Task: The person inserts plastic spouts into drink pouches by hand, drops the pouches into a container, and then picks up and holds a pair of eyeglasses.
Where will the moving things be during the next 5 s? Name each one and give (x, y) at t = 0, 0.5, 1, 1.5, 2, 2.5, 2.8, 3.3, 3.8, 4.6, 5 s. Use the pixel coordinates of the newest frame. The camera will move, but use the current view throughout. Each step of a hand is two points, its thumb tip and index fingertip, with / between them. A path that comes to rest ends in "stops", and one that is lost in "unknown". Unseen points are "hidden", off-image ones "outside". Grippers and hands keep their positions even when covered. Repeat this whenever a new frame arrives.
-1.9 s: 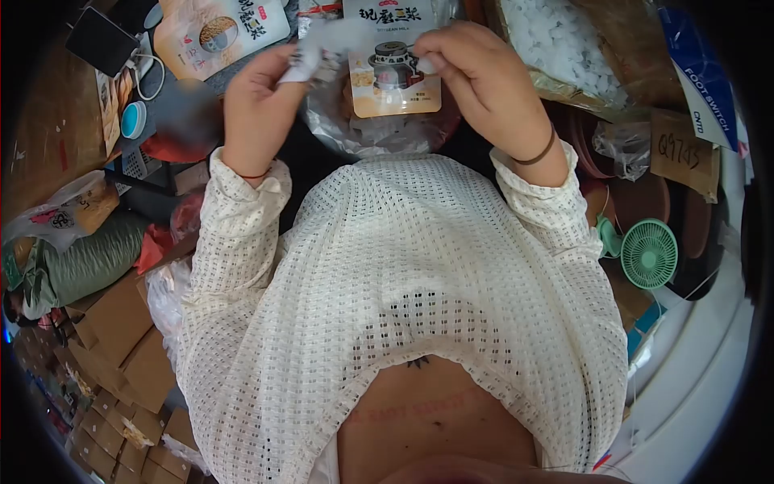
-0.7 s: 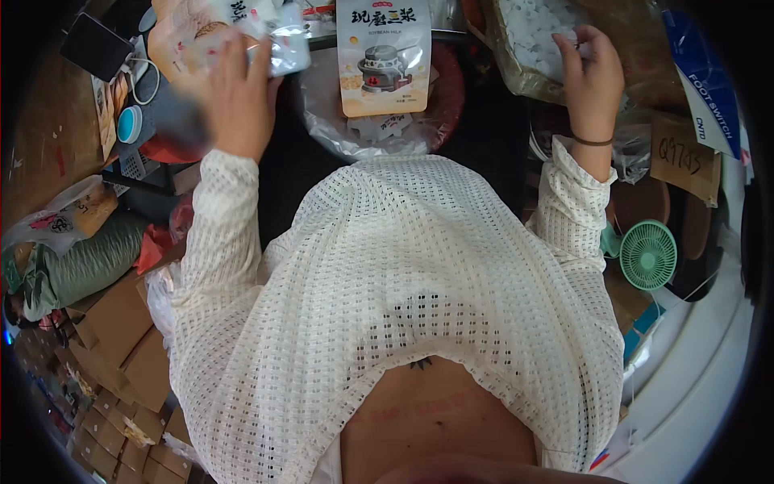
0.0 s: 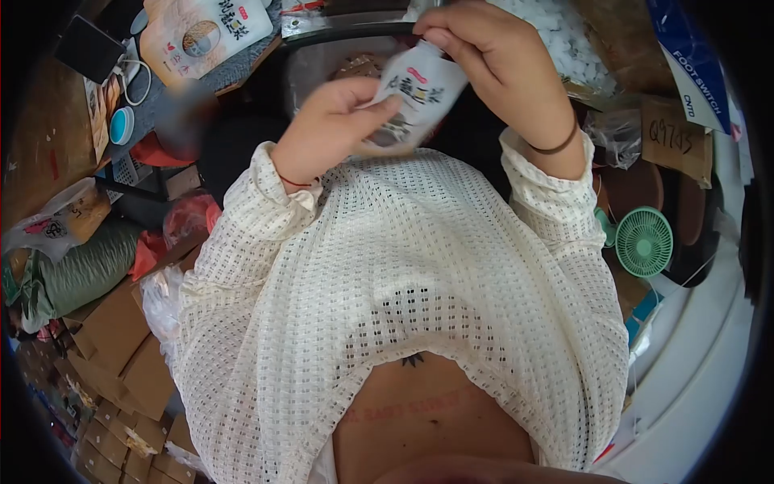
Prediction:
printed soy milk pouch: (411, 100) (432, 115) (367, 43) (369, 50) hidden hidden hidden hidden hidden hidden hidden
printed soy milk pouch: (206, 34) (206, 34) (206, 34) (302, 49) (406, 92) (392, 75) (369, 43) (369, 43) hidden hidden hidden
printed soy milk pouch: hidden hidden hidden (205, 34) (205, 34) (205, 34) (205, 34) (304, 47) (410, 105) (369, 52) (369, 52)
printed soy milk pouch: hidden hidden hidden hidden hidden hidden hidden (209, 34) (209, 34) (256, 50) (366, 62)
white plastic spout: (435, 42) (464, 49) hidden hidden hidden hidden hidden hidden hidden hidden hidden
white plastic spout: hidden hidden (543, 8) (405, 46) (434, 17) (393, 1) hidden hidden hidden hidden hidden
white plastic spout: hidden hidden hidden hidden hidden hidden hidden (434, 54) (437, 35) hidden hidden
left hand: (401, 104)/(406, 108) (428, 121)/(439, 120) (359, 27)/(361, 16) (298, 64)/(309, 51) (397, 94)/(403, 88) (390, 71)/(404, 62) (346, 27)/(341, 13) (298, 66)/(302, 61) (411, 96)/(422, 99) (261, 74)/(258, 50) (346, 82)/(349, 65)
right hand: (433, 37)/(426, 28) (485, 22)/(478, 10) (537, 11)/outside (419, 41)/(404, 32) (442, 15)/(439, 12) (520, 30)/(531, 10) (525, 28)/(528, 13) (436, 49)/(428, 35) (439, 23)/(432, 16) (511, 21)/(515, 10) (437, 36)/(431, 30)

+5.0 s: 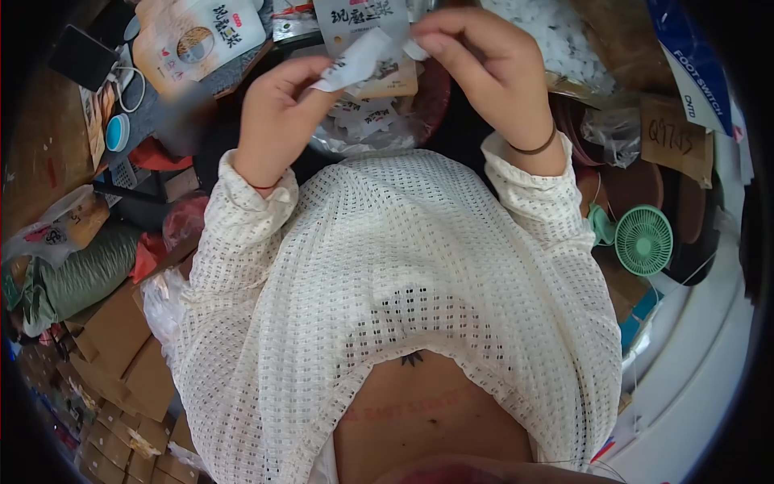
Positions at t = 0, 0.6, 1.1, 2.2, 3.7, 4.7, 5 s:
printed soy milk pouch: (356, 67) (372, 67) (365, 51) hidden hidden hidden hidden
printed soy milk pouch: (200, 39) (200, 39) (249, 57) (367, 59) hidden hidden hidden
printed soy milk pouch: hidden hidden hidden (196, 42) (420, 118) (359, 8) (359, 8)
printed soy milk pouch: hidden hidden hidden hidden (197, 39) (197, 39) (220, 66)
left hand: (337, 86)/(340, 69) (359, 52)/(375, 45) (248, 81)/(250, 47) (367, 46)/(383, 40) (415, 102)/(428, 109) (322, 23)/(311, 15) (249, 76)/(251, 55)
right hand: (426, 39)/(421, 32) (488, 35)/(481, 18) (465, 47)/(462, 27) (514, 36)/(516, 12) (437, 52)/(435, 49) (511, 37)/(522, 20) (535, 23)/(547, 20)

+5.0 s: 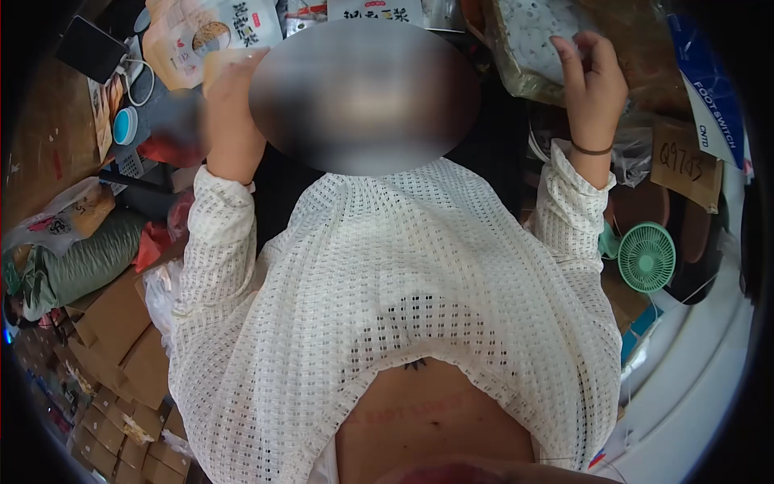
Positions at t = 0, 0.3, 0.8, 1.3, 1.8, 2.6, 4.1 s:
printed soy milk pouch: (232, 65) (300, 77) (439, 126) (379, 15) (379, 15) hidden hidden
printed soy milk pouch: hidden (214, 38) (214, 38) (214, 38) (271, 59) (431, 108) (380, 62)
printed soy milk pouch: hidden hidden hidden hidden hidden (211, 41) (273, 47)
left hand: (262, 76)/(264, 55) (336, 89)/(339, 75) (434, 137)/(447, 128) (321, 32)/(305, 23) (251, 80)/(269, 53) (414, 126)/(418, 116) (266, 74)/(265, 57)
right hand: (556, 39)/(568, 36) (441, 58)/(438, 36) (500, 30)/(491, 19) (541, 45)/(545, 28) (589, 39)/(590, 25) (467, 57)/(461, 45) (562, 26)/(559, 9)

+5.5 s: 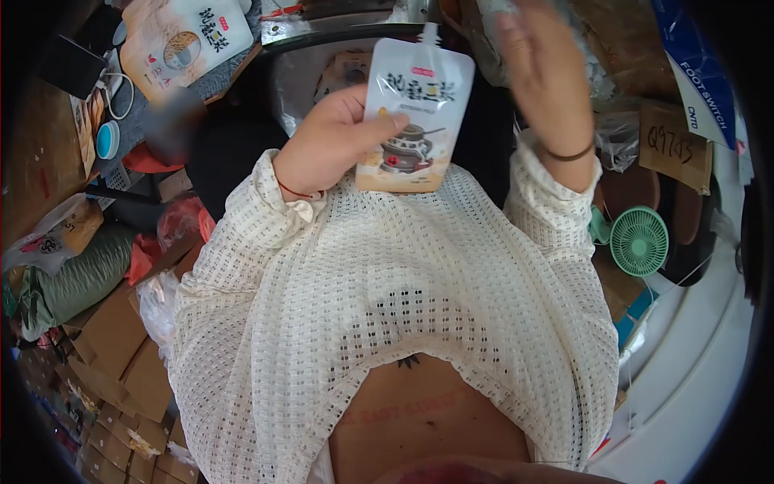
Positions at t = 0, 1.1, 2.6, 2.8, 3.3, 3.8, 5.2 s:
printed soy milk pouch: (414, 115) (355, 58) hidden hidden hidden hidden hidden
printed soy milk pouch: (186, 46) (236, 54) (400, 110) (347, 68) (348, 91) (375, 103) (356, 80)
white plastic spout: hidden hidden (435, 41) (414, 36) (374, 29) hidden hidden
white plastic spout: hidden hidden hidden hidden (553, 33) (426, 57) hidden
left hand: (404, 116)/(419, 110) (229, 82)/(233, 49) (400, 120)/(414, 116) (356, 67)/(372, 55) (349, 81)/(363, 76) (380, 103)/(382, 106) (360, 83)/(375, 68)
right hand: (494, 19)/outside (547, 18)/(557, 5) (441, 27)/(440, 1) (528, 47)/(539, 34) (546, 28)/(551, 20) (437, 60)/(431, 50) (501, 40)/(497, 26)

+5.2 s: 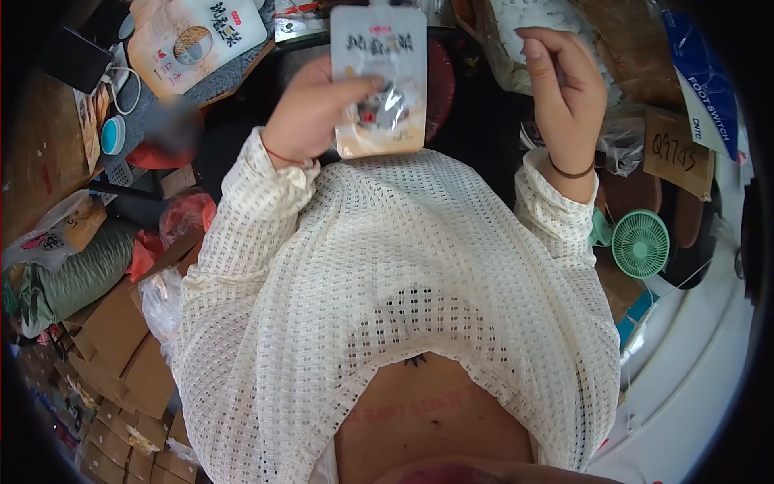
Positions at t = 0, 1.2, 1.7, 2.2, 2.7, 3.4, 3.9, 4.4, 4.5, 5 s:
stack of soy milk pouches: hidden hidden hidden hidden (111, 79) (208, 66) (195, 43) (201, 40) stops
printed soy milk pouch: hidden hidden hidden hidden hidden hidden hidden (334, 78) (345, 90) (411, 124)
white plastic spout: hidden hidden hidden hidden hidden hidden hidden (410, 76) (405, 46) (428, 54)
left hand: (377, 84)/(392, 70) (263, 157)/(269, 129) unknown
right hand: (520, 49)/(515, 34) (382, 89)/(382, 83) (379, 90)/(376, 79) (375, 102)/(375, 94) (375, 116)/(375, 108) (386, 104)/(384, 97) (441, 104)/(438, 101) (419, 72)/(409, 59) (424, 42)/(408, 22) (432, 51)/(422, 41)

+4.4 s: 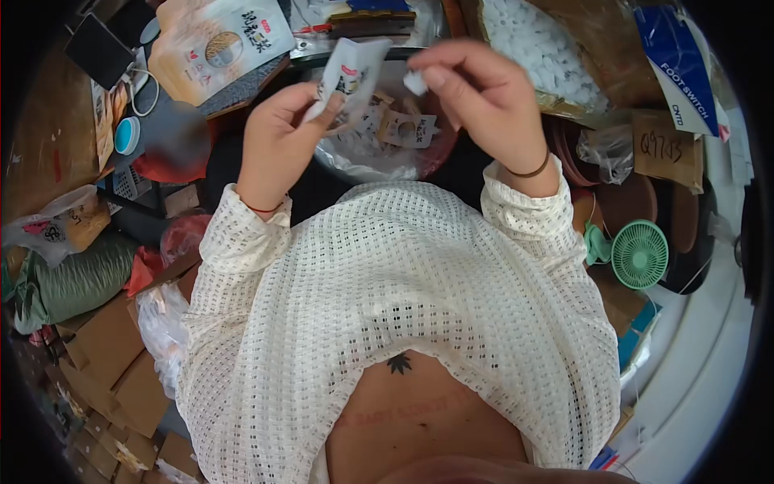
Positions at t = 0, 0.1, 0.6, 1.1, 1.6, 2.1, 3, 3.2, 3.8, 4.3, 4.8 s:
printed soy milk pouch: (348, 85) (358, 96) (416, 128) (377, 67) (376, 70) hidden hidden hidden hidden hidden hidden
printed soy milk pouch: (226, 46) (226, 46) (226, 46) (226, 46) (310, 79) (411, 124) (375, 73) (375, 73) hidden hidden hidden
printed soy milk pouch: hidden hidden hidden hidden (237, 39) (237, 39) (270, 69) (262, 68) (241, 284) (337, 166) (392, 111)
white plastic spout: (415, 82) (411, 53) (430, 65) hidden hidden hidden hidden hidden hidden hidden hidden
white plastic spout: hidden hidden hidden (460, 71) (400, 80) hidden hidden hidden hidden hidden hidden
left hand: (335, 102)/(340, 94) (356, 106)/(359, 101) (407, 130)/(419, 135) (372, 51)/(385, 49) (301, 87)/(304, 75) (401, 121)/(414, 118) (252, 94)/(269, 60) (252, 87)/(265, 61) (317, 279)/(315, 260) (421, 319)/(454, 308) (381, 127)/(383, 121)
right hand: (423, 78)/(414, 68) (428, 49)/(414, 33) (434, 62)/(424, 54) (450, 72)/(449, 66) (406, 78)/(400, 67) (422, 45)/(408, 34) (517, 62)/(512, 44) (515, 61)/(512, 41) (524, 51)/(525, 38) (527, 56)/(526, 41) (454, 72)/(444, 62)

